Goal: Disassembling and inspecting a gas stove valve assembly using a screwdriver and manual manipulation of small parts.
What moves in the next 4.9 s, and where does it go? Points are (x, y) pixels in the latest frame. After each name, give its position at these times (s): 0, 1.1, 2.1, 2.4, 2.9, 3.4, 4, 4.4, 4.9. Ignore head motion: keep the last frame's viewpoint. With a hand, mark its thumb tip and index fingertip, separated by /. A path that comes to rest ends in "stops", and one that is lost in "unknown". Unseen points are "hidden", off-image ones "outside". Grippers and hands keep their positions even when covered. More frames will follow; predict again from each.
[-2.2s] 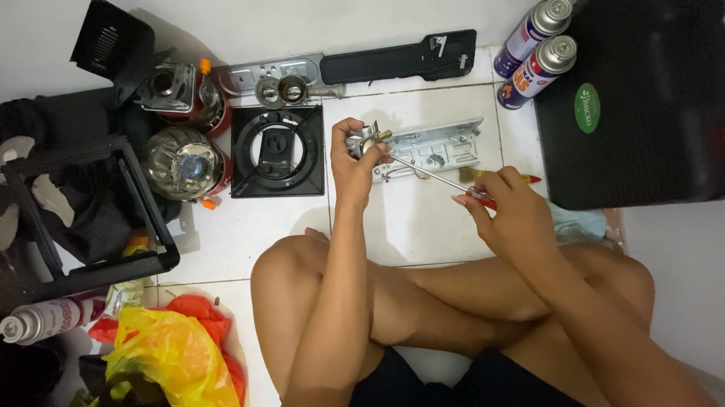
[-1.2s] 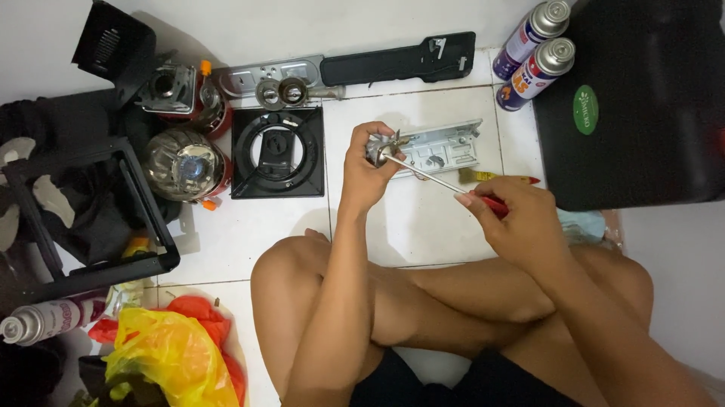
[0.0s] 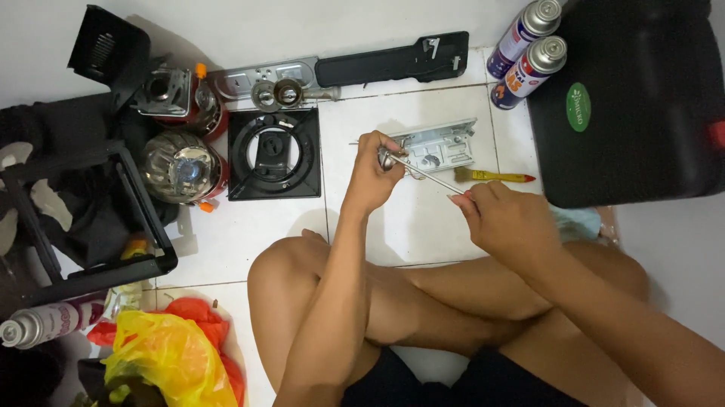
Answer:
red-handled screwdriver: (455, 189) (461, 178) (459, 182) (460, 186) (458, 198) (467, 217) (458, 225) stops
metal gas valve body: (386, 156) (386, 157) (382, 156) (386, 162) (390, 170) (394, 179) (408, 192) (405, 192) (406, 198)
left hand: (399, 168)/(396, 153) (397, 169)/(395, 154) (394, 170)/(391, 154) (396, 176)/(395, 159) (397, 184)/(399, 168) (398, 192)/(400, 181) (407, 202)/(412, 193) (404, 200)/(405, 198) (406, 202)/(406, 202)
right hand: (462, 197)/(477, 201) (466, 186)/(484, 176) (471, 199)/(483, 182) (480, 202)/(485, 186) (473, 216)/(480, 203) (477, 232)/(483, 225) (465, 234)/(470, 230) stops

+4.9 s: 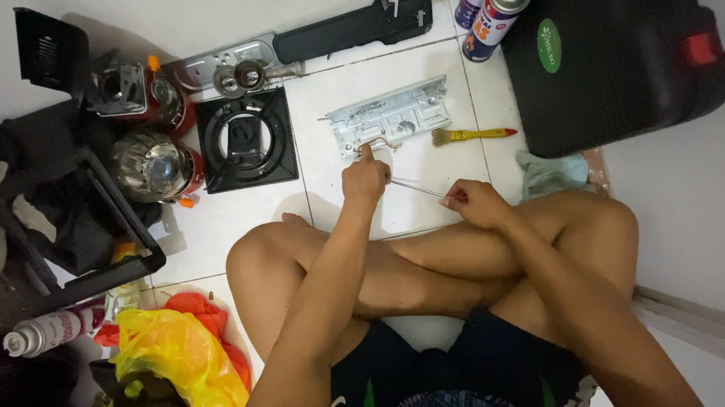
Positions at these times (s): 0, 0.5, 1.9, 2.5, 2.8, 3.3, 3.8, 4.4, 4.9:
red-handled screwdriver: (442, 196) (444, 190) (448, 188) (459, 188) (465, 188) (426, 206) (426, 205) (433, 205) (436, 196)
metal gas valve body: (384, 174) (386, 171) (392, 170) (391, 171) (386, 155) (365, 148) (360, 142) (363, 143) (366, 138)
left hand: (384, 179)/(385, 178) (387, 181)/(386, 170) (389, 171)/(395, 171) (387, 171)/(389, 172) (384, 141)/(391, 140) (349, 135)/(354, 121) (318, 127)/(346, 117) (335, 132)/(353, 122) (335, 121)/(351, 115)
right hand: (445, 202)/(451, 200) (449, 197)/(455, 196) (455, 195)/(460, 189) (469, 199)/(474, 193) (475, 199)/(479, 194) (440, 216)/(439, 219) (442, 216)/(442, 221) (456, 204)/(456, 229) (457, 205)/(459, 193)

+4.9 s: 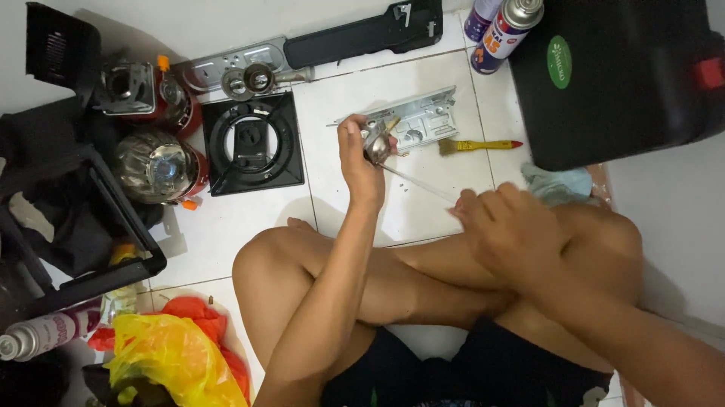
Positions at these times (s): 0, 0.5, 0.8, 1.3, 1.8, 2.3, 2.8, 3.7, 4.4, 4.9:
red-handled screwdriver: (447, 199) (459, 182) (464, 176) (466, 177) (465, 171) (464, 167) (470, 172) (427, 125) (439, 131) (424, 172)
metal gas valve body: (377, 140) (381, 131) (380, 129) (379, 127) (377, 123) (376, 123) (377, 123) (402, 131) (365, 125) (369, 130)
left hand: (348, 122)/(363, 116) (378, 125)/(374, 112) (379, 125)/(374, 111) (391, 131)/(369, 111) (393, 135)/(374, 108) (391, 132)/(374, 107) (383, 120)/(386, 117) (403, 128)/(402, 119) (371, 118)/(370, 110) (379, 118)/(373, 104)
right hand: (469, 209)/(470, 197) (477, 186)/(491, 191) (482, 185)/(494, 182) (472, 187)/(484, 166) (467, 186)/(498, 155) (476, 174)/(493, 167) (483, 187)/(493, 174) (408, 155)/(413, 155) (427, 159)/(427, 164) (421, 185)/(422, 189)

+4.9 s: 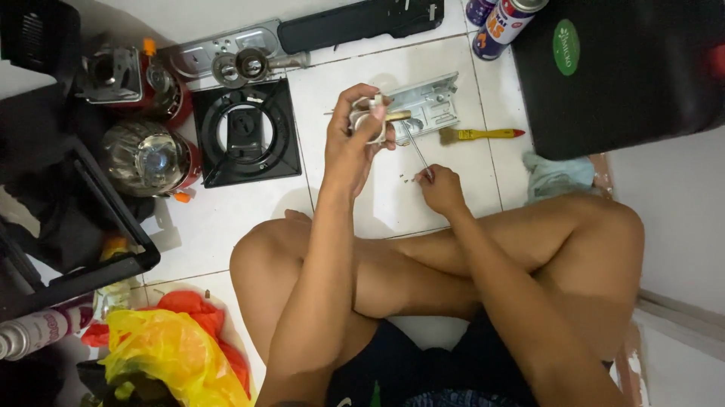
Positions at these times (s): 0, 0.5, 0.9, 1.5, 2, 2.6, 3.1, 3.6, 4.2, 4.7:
red-handled screwdriver: (424, 162) (466, 171) (473, 180) (470, 179) (470, 177) (466, 168) (478, 146) (474, 141) stops
metal gas valve body: (370, 119) (383, 126) (389, 126) (394, 126) (392, 125) (389, 127) (387, 127) (380, 123) (374, 121) (373, 120)
left hand: (381, 106)/(375, 91) (400, 137)/(391, 101) (404, 137)/(393, 105) (411, 137)/(399, 105) (412, 135)/(398, 101) (405, 138)/(395, 118) (402, 141)/(395, 115) (398, 136)/(387, 115) (394, 131)/(381, 111) (393, 129)/(380, 108)
right hand: (421, 175)/(423, 179) (481, 189)/(468, 192) (495, 194)/(474, 201) (491, 190)/(469, 199) (490, 190)/(470, 200) (483, 175)/(486, 196) (504, 144)/(512, 154) (493, 151)/(504, 141) (493, 155)/(510, 133) (487, 157)/(501, 144)

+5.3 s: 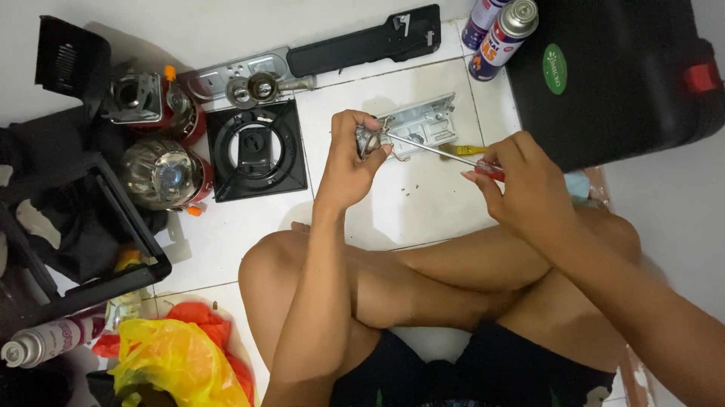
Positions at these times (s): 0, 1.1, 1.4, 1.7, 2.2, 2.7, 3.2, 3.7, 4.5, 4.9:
red-handled screwdriver: (459, 158) (436, 103) (436, 102) (534, 119) (523, 155) (496, 168) (479, 187) stops
metal gas valve body: (370, 138) (393, 144) (390, 144) (351, 134) (342, 132) (340, 134) (397, 178) (391, 185) (369, 164) (366, 159)
domed metal valve cover: (372, 144) (395, 148) (392, 148) (352, 139) (345, 137) (344, 138) (403, 184) (404, 197) (390, 206) (392, 210)
left hand: (388, 148)/(378, 128) (412, 151)/(401, 130) (411, 155)/(398, 133) (370, 144)/(353, 122) (357, 142)/(335, 123) (355, 143)/(335, 124) (403, 193)/(404, 177) (411, 200)/(395, 178) (374, 165)/(377, 160) (373, 159)/(375, 154)
right hand: (476, 173)/(489, 159) (418, 145)/(417, 141) (419, 146)/(416, 144) (523, 139)/(512, 147) (519, 169)/(523, 171) (496, 172)/(497, 174) (450, 188)/(455, 181) (409, 175)/(400, 184) (391, 207)/(395, 194) (411, 196)/(416, 186)

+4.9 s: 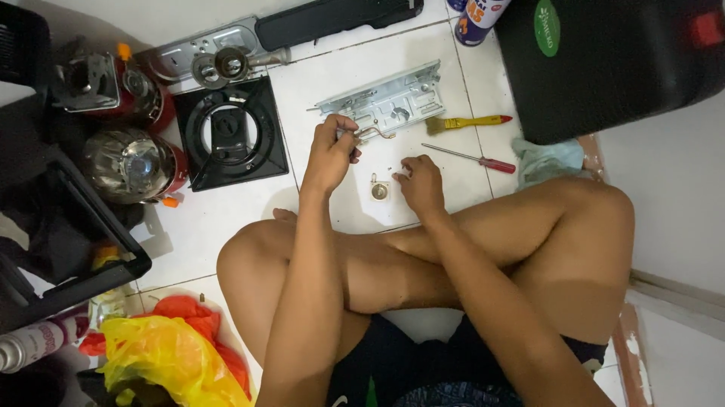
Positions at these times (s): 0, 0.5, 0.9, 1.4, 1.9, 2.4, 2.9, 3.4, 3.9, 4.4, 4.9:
metal gas valve body: (347, 138) (347, 134) (345, 133) (346, 130) (344, 132) (344, 131) (351, 142) (350, 133) (356, 127) (361, 130) (362, 137)
left hand: (353, 138)/(356, 132) (353, 135)/(355, 129) (349, 133)/(352, 127) (353, 130)/(355, 124) (352, 131)/(354, 124) (349, 130)/(353, 123) (352, 129)/(358, 122) (333, 113)/(352, 111) (333, 108)/(351, 104) (337, 108)/(357, 109) (344, 112)/(363, 116)
right hand: (398, 174)/(403, 164) (400, 175)/(397, 166) (397, 175)/(392, 173) (417, 176)/(417, 174) (407, 176)/(407, 177) (408, 179)/(403, 177) (390, 167)/(392, 166) (385, 184)/(387, 183) (380, 151)/(380, 147) (368, 141)/(362, 130) (371, 142)/(367, 127)

